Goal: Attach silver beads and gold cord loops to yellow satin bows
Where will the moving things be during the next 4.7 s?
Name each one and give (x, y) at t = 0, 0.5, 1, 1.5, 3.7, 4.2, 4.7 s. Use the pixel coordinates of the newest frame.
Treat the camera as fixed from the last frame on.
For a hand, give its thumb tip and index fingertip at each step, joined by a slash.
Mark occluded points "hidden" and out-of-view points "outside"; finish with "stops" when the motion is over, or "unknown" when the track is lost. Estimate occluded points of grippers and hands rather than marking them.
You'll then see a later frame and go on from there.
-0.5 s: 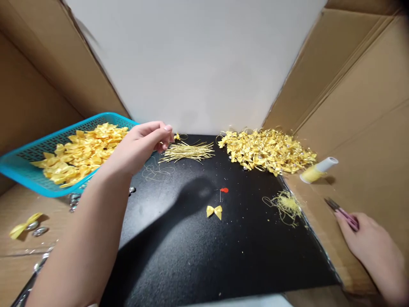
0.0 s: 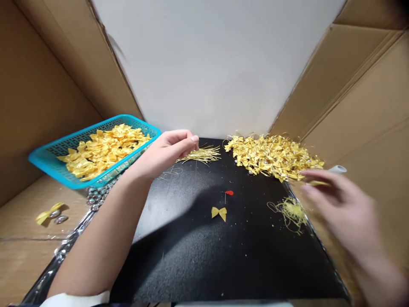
long yellow sewing thread: (174, 169) (206, 131) (249, 108) (167, 170) (270, 71) (289, 84) (214, 166)
left hand: (199, 140)/(190, 155) (187, 137)/(178, 147) (179, 139)/(176, 145) (157, 123)/(148, 134) (181, 157)/(174, 162) (173, 158)/(166, 163) (220, 109)/(218, 98)
right hand: (276, 184)/(278, 170) (225, 113)/(233, 137) (327, 70)/(326, 92) unknown

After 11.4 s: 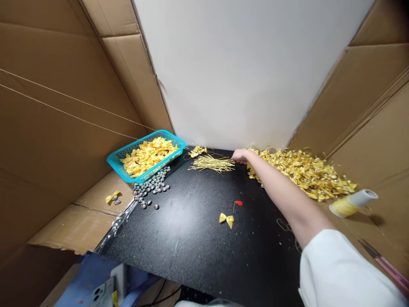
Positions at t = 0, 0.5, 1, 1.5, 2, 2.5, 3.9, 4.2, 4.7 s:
long yellow sewing thread: (102, 119) (202, 149) (224, 173) (226, 176) (224, 178) (222, 181) (294, 226) (298, 232) (299, 232)
right hand: (225, 159)/(227, 158) (209, 152)/(209, 156) (227, 173)/(224, 178) (237, 181)/(233, 185) (232, 192)/(229, 180) (227, 186)/(227, 190) (309, 230)/(302, 229) (362, 263)/(378, 256) (381, 262)/(384, 261)

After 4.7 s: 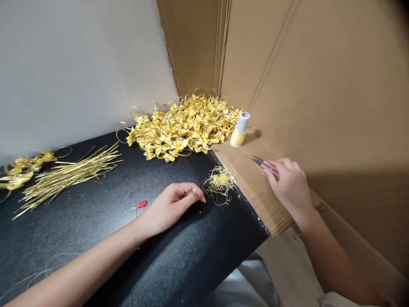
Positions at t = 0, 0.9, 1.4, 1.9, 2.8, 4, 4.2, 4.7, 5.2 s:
pink thread snips: (270, 168) (226, 205) (227, 201) (231, 196) (278, 175) (253, 228) stops
long yellow sewing thread: (208, 198) (207, 192) (209, 192) (208, 191) hidden outside outside outside outside
left hand: (203, 192)/(202, 206) (205, 185)/(203, 198) (209, 186)/(205, 199) (209, 187)/(206, 200) (137, 161)/(152, 168) unknown
right hand: (265, 169)/(267, 165) (216, 206)/(221, 214) (221, 201)/(222, 205) (228, 194)/(229, 198) (270, 175)/(272, 171) outside outside unknown

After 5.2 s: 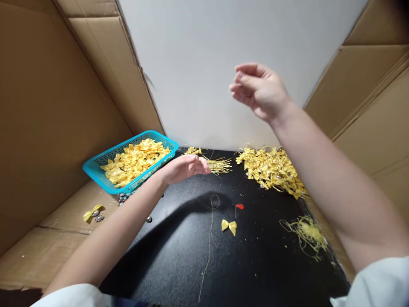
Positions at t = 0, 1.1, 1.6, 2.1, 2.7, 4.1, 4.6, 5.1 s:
long yellow sewing thread: (212, 213) (247, 133) (240, 156) (231, 189) (215, 195) (255, 95) (251, 137) (246, 186)
left hand: (200, 160)/(190, 172) (154, 205)/(142, 215) (113, 184)/(110, 187) (178, 127)/(174, 109) (209, 103)/(210, 112) (192, 158)/(176, 169) unknown

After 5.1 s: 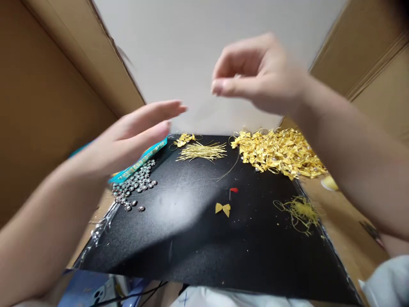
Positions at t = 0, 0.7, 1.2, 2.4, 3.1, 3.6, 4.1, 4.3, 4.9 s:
long yellow sewing thread: (231, 167) (208, 182) (211, 181) (211, 181) (212, 180) stops
red needle threader with needle: (233, 190) (233, 190) (235, 189) (230, 186) (225, 191) (225, 191) (224, 193) (224, 194) (222, 198)
right hand: (212, 90)/(217, 94) (233, 184)/(232, 181) (234, 189)/(234, 191) (232, 185)/(232, 189) (226, 191)/(227, 192) (224, 193)/(226, 194) (224, 196)/(225, 198) (224, 196)/(225, 198) (222, 200)/(224, 202)

